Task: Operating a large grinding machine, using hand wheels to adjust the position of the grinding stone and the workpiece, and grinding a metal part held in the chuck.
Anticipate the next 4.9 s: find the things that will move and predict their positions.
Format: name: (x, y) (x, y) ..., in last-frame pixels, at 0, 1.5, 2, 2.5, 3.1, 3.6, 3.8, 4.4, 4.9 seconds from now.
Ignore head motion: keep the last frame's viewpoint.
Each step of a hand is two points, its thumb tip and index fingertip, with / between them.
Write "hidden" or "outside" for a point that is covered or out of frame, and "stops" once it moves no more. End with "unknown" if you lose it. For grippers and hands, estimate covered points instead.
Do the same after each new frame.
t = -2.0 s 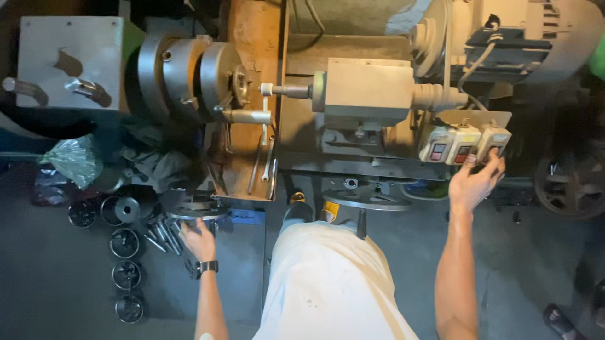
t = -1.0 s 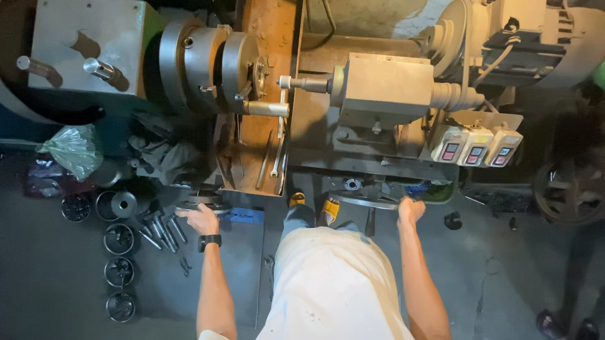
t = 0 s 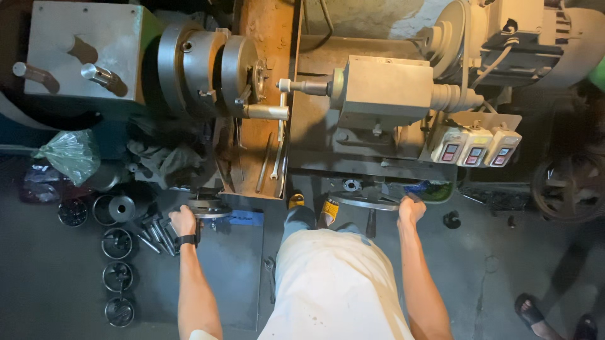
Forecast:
left hand: (185, 209)/(181, 214) (201, 208)/(199, 212) (196, 206)/(187, 213) (195, 205)/(185, 215) (194, 207)/(180, 212) (196, 205)/(178, 213) (193, 207)/(174, 213) (191, 206)/(190, 211) (188, 206)/(190, 210)

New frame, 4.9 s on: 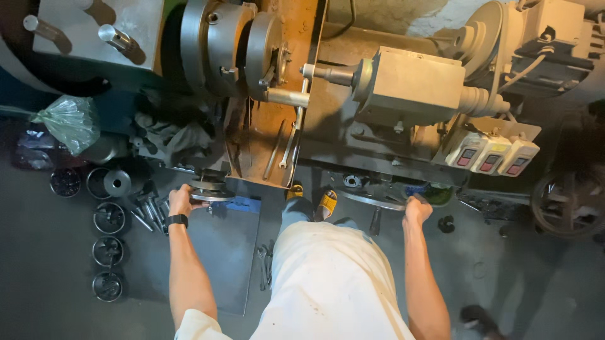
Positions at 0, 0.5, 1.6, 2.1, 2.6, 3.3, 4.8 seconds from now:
left hand: (192, 186)/(193, 190) (191, 187)/(193, 189) (194, 189)/(179, 192) (190, 188)/(183, 193) (190, 187)/(186, 191) (191, 188)/(183, 191) (196, 188)/(188, 193)

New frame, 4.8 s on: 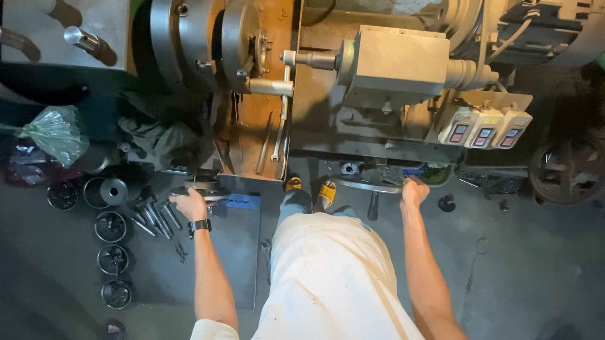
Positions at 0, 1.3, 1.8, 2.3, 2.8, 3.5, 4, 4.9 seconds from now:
left hand: (189, 189)/(183, 195) (187, 189)/(178, 195) (184, 188)/(180, 193) (176, 183)/(175, 193) (246, 208)/(249, 219) (286, 202)/(280, 208) (325, 202)/(319, 205) (365, 178)/(364, 192)

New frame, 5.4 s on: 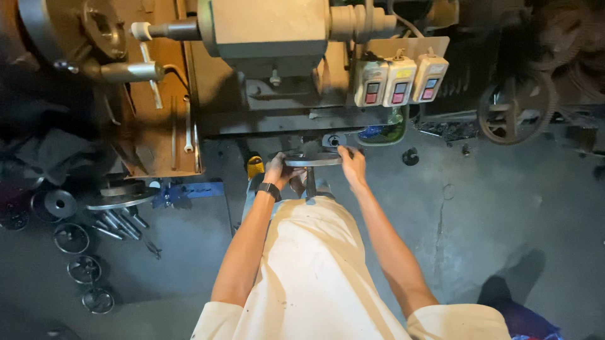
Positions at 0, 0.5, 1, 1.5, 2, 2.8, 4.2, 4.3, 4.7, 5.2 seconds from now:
left hand: (286, 155)/(290, 160) (286, 154)/(287, 158) (281, 147)/(284, 153) (295, 151)/(286, 163) (291, 150)/(289, 162) (287, 151)/(286, 159) (142, 214)/(125, 220) (114, 215)/(88, 233) (122, 191)/(94, 205) (121, 197)/(91, 206)
right hand: (340, 147)/(344, 147) (340, 161)/(344, 152) (337, 160)/(342, 152) (332, 161)/(340, 153) (327, 161)/(338, 153) (317, 162)/(331, 155) (327, 163)/(338, 153) stops

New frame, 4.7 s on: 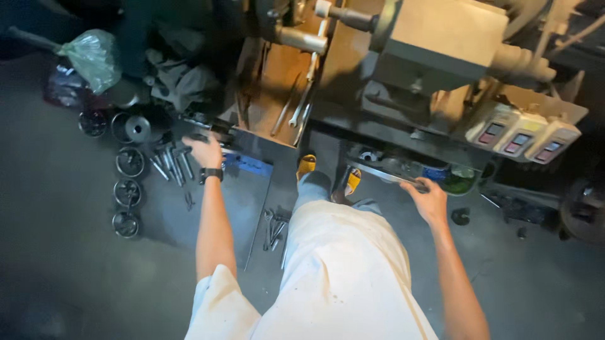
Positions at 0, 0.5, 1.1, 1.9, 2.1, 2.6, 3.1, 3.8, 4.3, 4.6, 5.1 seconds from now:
left hand: (211, 136)/(186, 138) (207, 140)/(183, 138) (339, 174)/(332, 168) (374, 179)/(367, 171) (379, 181)/(369, 174) (385, 181)/(371, 174) (387, 180)/(375, 174) (392, 181)/(380, 174) (395, 182)/(382, 176) (396, 183)/(384, 177) (400, 186)/(390, 177)
right hand: (401, 183)/(414, 181) (401, 182)/(415, 181) (417, 181)/(422, 180) (418, 181)/(420, 180) (421, 183)/(421, 182) (419, 179)/(420, 177) (421, 174)/(423, 174) (420, 174)/(420, 175) (434, 175)/(424, 179) (421, 173)/(422, 181) (413, 176)/(415, 177)

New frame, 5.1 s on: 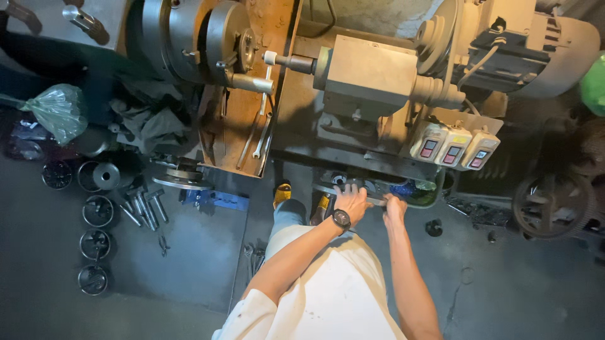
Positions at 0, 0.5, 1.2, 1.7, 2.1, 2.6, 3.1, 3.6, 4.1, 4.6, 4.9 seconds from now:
left hand: (370, 205)/(359, 198) (376, 206)/(365, 198) (351, 200)/(341, 185) (350, 200)/(335, 193) (354, 201)/(338, 191) (362, 200)/(345, 192) (368, 201)/(351, 192) (373, 203)/(356, 193) (331, 206)/(329, 201) (180, 172)/(165, 186) (178, 180)/(179, 185)

